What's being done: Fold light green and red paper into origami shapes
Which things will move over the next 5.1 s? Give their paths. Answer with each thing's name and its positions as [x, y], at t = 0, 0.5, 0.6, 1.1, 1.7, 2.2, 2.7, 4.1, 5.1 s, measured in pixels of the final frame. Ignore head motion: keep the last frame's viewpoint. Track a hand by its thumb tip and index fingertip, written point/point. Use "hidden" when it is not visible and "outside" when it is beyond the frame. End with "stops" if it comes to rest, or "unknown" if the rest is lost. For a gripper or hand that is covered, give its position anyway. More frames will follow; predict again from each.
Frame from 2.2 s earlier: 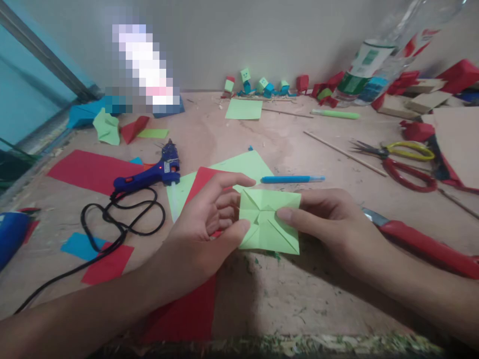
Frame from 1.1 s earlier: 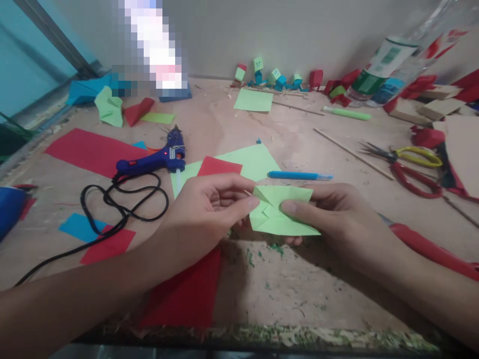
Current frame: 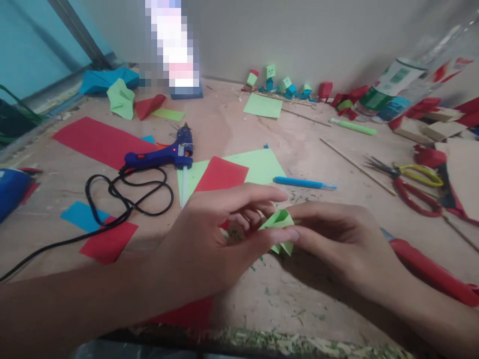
light green folded origami paper: [279, 229] [281, 236] [283, 236] [280, 240] [279, 242] [277, 234] [280, 238] [274, 225] [280, 208]
left hand: [289, 232]/[291, 201] [284, 231]/[285, 231] [286, 226]/[287, 224] [276, 210]/[282, 217] [276, 218]/[290, 227] [277, 223]/[281, 233] [272, 229]/[279, 236] [276, 200]/[272, 210] [266, 190]/[256, 195]
right hand: [275, 236]/[269, 224] [275, 237]/[275, 228] [279, 233]/[274, 221] [287, 231]/[274, 219] [283, 233]/[270, 221] [276, 236]/[272, 223] [282, 232]/[280, 227] [269, 234]/[276, 253] [295, 206]/[303, 236]

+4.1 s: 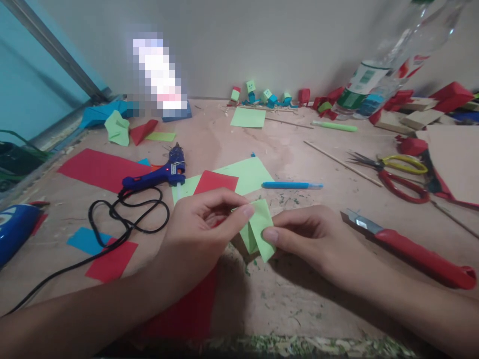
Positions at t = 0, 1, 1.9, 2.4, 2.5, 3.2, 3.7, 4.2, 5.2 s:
light green folded origami paper: [258, 228] [262, 213] [264, 215] [264, 225] [264, 224] [269, 224] [274, 217] [266, 238] [266, 237]
left hand: [258, 206]/[256, 215] [249, 197]/[242, 203] [245, 190]/[245, 201] [251, 205]/[257, 212] [251, 203]/[255, 209] [257, 215]/[259, 213] [245, 214]/[267, 211] [259, 220]/[260, 235] [259, 222]/[258, 241]
right hand: [253, 237]/[263, 255] [273, 209]/[286, 237] [268, 233]/[266, 232] [263, 237]/[259, 229] [263, 238]/[264, 234] [270, 219]/[260, 217] [290, 195]/[271, 201] [270, 226]/[268, 231] [273, 227]/[274, 252]

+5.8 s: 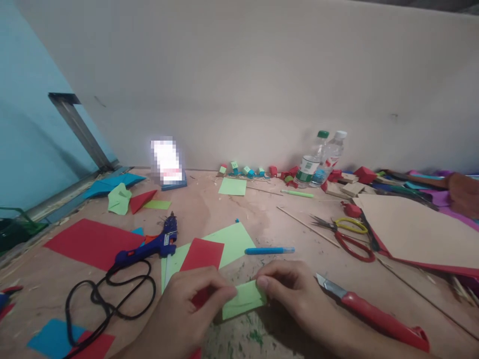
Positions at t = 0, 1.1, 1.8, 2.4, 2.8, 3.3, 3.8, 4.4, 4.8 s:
light green folded origami paper: [243, 298] [245, 306] [244, 295] [244, 292] [245, 292] [244, 286] [244, 289] [248, 307] [241, 286]
left hand: [234, 282]/[226, 308] [235, 295]/[239, 309] [238, 291]/[239, 272] [238, 292]/[234, 308] [229, 293]/[228, 268] [234, 291]/[237, 267] [225, 276]/[233, 273] [243, 292]/[242, 275] [234, 280]/[224, 270]
right hand: [252, 281]/[253, 293] [242, 302]/[241, 308] [242, 298]/[246, 309] [243, 295]/[248, 308] [242, 297]/[248, 309] [243, 298]/[241, 296] [244, 288]/[243, 296] [244, 293]/[247, 311] [244, 284]/[242, 273]

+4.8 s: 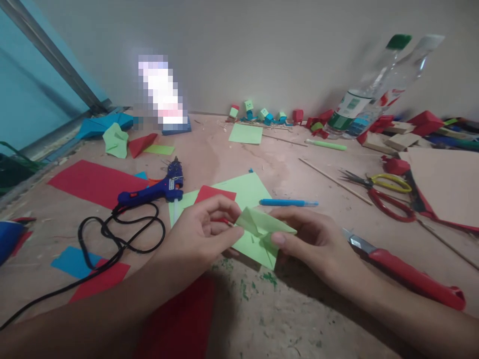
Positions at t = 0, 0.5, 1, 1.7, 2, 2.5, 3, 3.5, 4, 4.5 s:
light green folded origami paper: [260, 236] [262, 252] [259, 251] [260, 262] [264, 253] [266, 242] [262, 240] [261, 242] [257, 243] [261, 247]
left hand: [252, 231]/[240, 220] [252, 248]/[263, 220] [255, 243]/[261, 225] [256, 249]/[267, 228] [262, 241]/[262, 228] [264, 238]/[264, 230] [253, 229]/[257, 224] [255, 237]/[260, 217] [250, 231]/[250, 240] [255, 237]/[259, 237]
right hand: [264, 235]/[260, 224] [262, 240]/[265, 260] [256, 252]/[260, 262] [261, 249]/[266, 270] [262, 243]/[265, 258] [267, 240]/[255, 230] [275, 232]/[264, 226] [266, 235]/[260, 239] [269, 235]/[268, 248] [264, 239]/[270, 261]

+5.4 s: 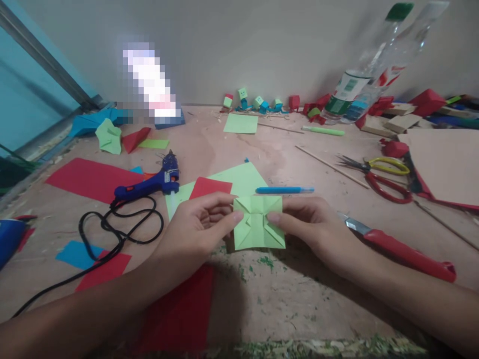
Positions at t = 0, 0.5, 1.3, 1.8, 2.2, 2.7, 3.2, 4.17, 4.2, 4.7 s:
light green folded origami paper: [258, 221] [258, 223] [258, 232] [256, 225] [255, 239] [262, 224] [257, 237] [260, 247] [260, 247] [257, 253]
left hand: [247, 213]/[243, 212] [243, 211]/[245, 205] [252, 231]/[262, 216] [248, 217]/[243, 221] [258, 228]/[256, 233] [254, 227]/[250, 225] [240, 232]/[259, 226] [247, 236]/[262, 240] [246, 235]/[262, 239] [249, 235]/[258, 240]
right hand: [265, 217]/[262, 229] [265, 215]/[253, 206] [275, 207]/[265, 217] [262, 217]/[259, 215] [259, 231]/[257, 239] [266, 220]/[265, 224] [266, 222]/[253, 205] [261, 226]/[248, 217] [261, 226]/[248, 218] [260, 233]/[245, 225]

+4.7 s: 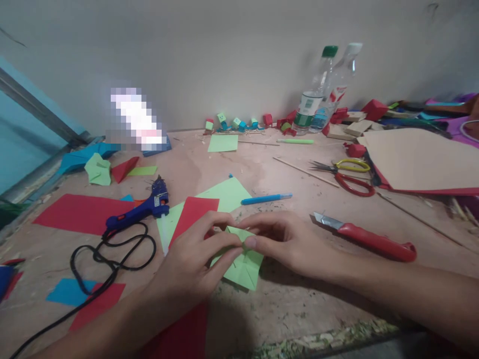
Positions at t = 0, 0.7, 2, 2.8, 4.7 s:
light green folded origami paper: [241, 258] [238, 248] [239, 242] [238, 238] [241, 227]
left hand: [233, 243]/[242, 247] [235, 236]/[231, 210] [230, 233]/[234, 224] [236, 227]/[232, 240] unknown
right hand: [241, 240]/[229, 235] [239, 243]/[230, 227] [243, 233]/[236, 231] [242, 233]/[244, 242] [247, 226]/[251, 236]

